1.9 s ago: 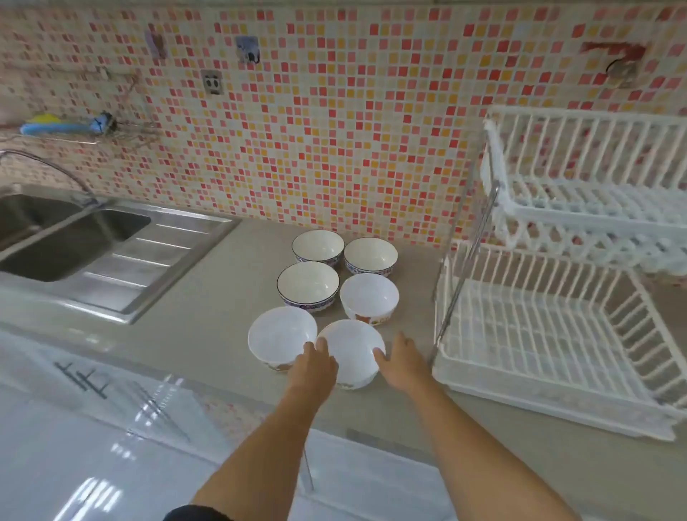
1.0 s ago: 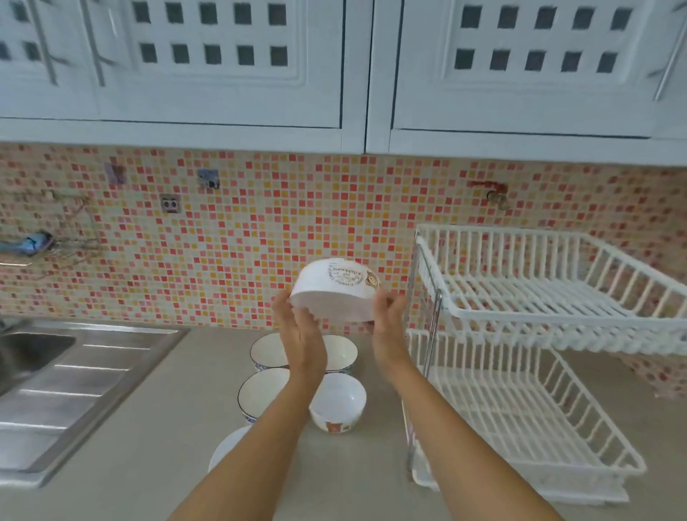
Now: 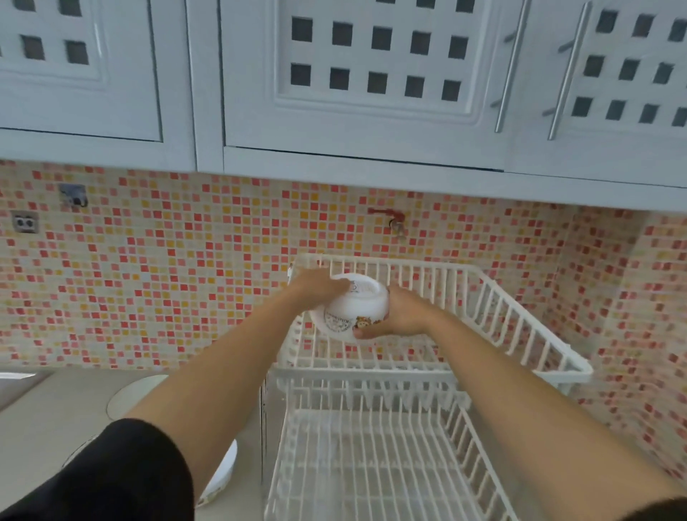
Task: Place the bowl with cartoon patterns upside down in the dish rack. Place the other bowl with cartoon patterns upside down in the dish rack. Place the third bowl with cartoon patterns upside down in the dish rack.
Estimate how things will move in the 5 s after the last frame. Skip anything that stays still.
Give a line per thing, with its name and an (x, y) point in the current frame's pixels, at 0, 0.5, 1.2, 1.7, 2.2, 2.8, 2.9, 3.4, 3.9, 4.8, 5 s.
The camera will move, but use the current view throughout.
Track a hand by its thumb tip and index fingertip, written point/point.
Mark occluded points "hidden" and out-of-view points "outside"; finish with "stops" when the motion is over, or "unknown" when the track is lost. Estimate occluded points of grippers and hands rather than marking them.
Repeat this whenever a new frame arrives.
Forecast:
white cartoon bowl: (350, 306) (350, 317) (347, 331) stops
white cartoon bowl: outside outside outside outside (49, 377) (300, 211) (334, 236) (356, 298) (351, 309) stops
white cartoon bowl: (218, 471) (218, 471) (218, 471) (218, 471) (218, 471) (218, 471) (218, 471) (218, 471) (218, 471) (218, 471) (205, 464)
left hand: (347, 282)/(329, 290) (346, 282)/(326, 284) (73, 344)/(57, 348) outside (5, 361)/(27, 328) (242, 196)/(265, 205) (283, 204)/(297, 217) (345, 251)/(329, 261) (310, 230)/(295, 235) (140, 451)/(138, 454) (155, 491)/(156, 483)
right hand: (354, 339)/(356, 310) (351, 346)/(362, 297) (139, 331)/(160, 300) outside (119, 364)/(134, 362) (331, 223)/(352, 209) (356, 251)/(376, 220) (370, 320)/(373, 272) (338, 264)/(353, 237) (202, 415)/(232, 391) (216, 452)/(245, 437)

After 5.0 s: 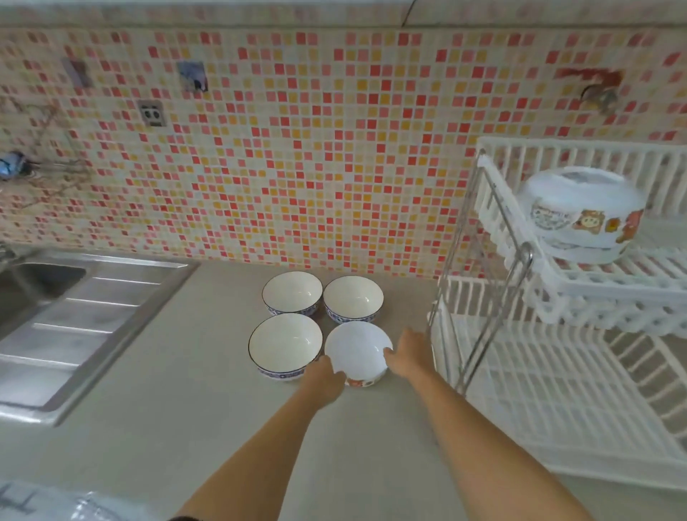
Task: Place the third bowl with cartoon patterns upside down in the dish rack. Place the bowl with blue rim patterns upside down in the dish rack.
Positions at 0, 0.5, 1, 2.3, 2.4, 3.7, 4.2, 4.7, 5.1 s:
white cartoon bowl: (357, 352) (364, 375) (362, 298) (602, 207) (602, 208) hidden hidden (609, 210) (609, 210)
blue-rimmed patterned bowl: (286, 345) (286, 345) (286, 345) (286, 345) (286, 345) (286, 342) (286, 337) (347, 179) outside
left hand: (338, 374)/(330, 366) (342, 359)/(331, 362) (322, 289)/(323, 293) (660, 141)/(585, 154) (656, 144)/(585, 158) (260, 347)/(247, 346) (251, 346)/(251, 330) (273, 158)/(297, 153) outside
right hand: (383, 347)/(403, 335) (382, 397)/(388, 357) (388, 281)/(405, 285) (664, 259)/(670, 155) (665, 263)/(672, 156) (306, 338)/(337, 332) (318, 356)/(321, 344) (414, 187)/(407, 193) outside

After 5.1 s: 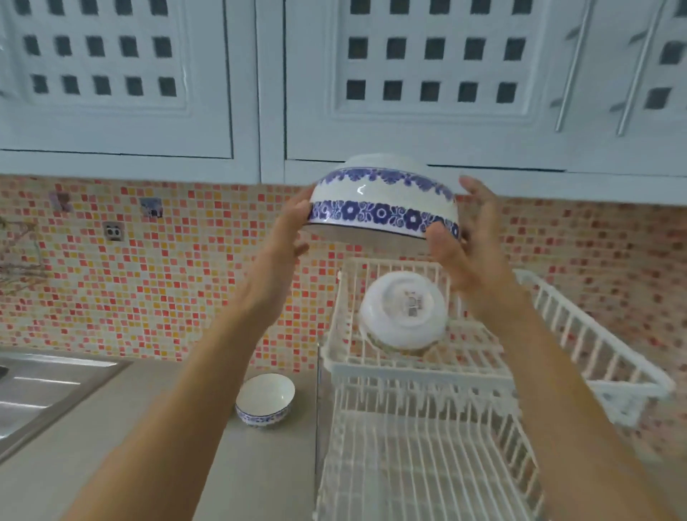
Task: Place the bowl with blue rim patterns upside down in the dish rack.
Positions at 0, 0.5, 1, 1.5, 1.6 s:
blue-rimmed patterned bowl: (383, 202) (533, 293) (512, 342) (509, 329) (513, 330)
left hand: (307, 200)/(339, 193) (535, 338)/(515, 256) (529, 377)/(493, 300) (505, 349)/(487, 289) (510, 341)/(492, 286)
right hand: (420, 226)/(449, 176) (566, 349)/(541, 248) (564, 384)/(512, 316) (539, 368)/(512, 307) (543, 365)/(515, 303)

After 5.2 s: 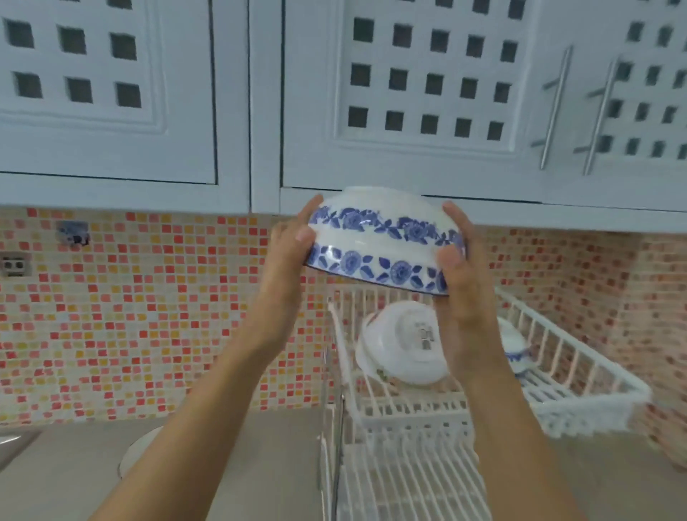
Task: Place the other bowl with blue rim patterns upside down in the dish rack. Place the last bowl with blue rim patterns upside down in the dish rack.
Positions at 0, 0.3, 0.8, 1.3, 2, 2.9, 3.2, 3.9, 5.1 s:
blue floral bowl: (384, 241) (527, 246) (513, 308) (493, 334) (485, 336) stops
blue floral bowl: (140, 453) (140, 453) (140, 453) (140, 453) hidden (162, 452) (165, 456) (159, 478) (518, 256)
left hand: (327, 224)/(336, 201) (522, 258)/(511, 232) (523, 338)/(506, 289) (509, 353)/(478, 306) (377, 277)/(360, 259) (127, 465)/(114, 463) (145, 478)/(122, 472) (119, 438)/(127, 455) (488, 253)/(462, 227)
right hand: (434, 253)/(438, 205) (572, 248)/(560, 197) (538, 335)/(519, 272) (524, 355)/(497, 302) (407, 277)/(401, 253) (183, 437)/(214, 423) (178, 471)/(199, 460) (181, 481)/(193, 448) (586, 285)/(550, 225)

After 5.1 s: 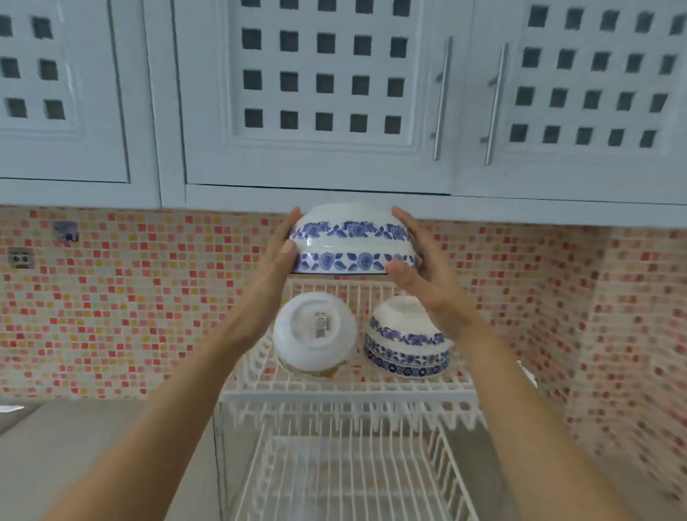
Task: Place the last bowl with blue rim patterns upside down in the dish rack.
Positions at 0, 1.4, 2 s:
blue floral bowl: (352, 241) (433, 335) (428, 335)
left hand: (307, 237)/(317, 216) (416, 372)/(401, 287) (358, 352)/(326, 288)
right hand: (386, 266)/(393, 212) (441, 387)/(439, 286) (435, 383)/(437, 286)

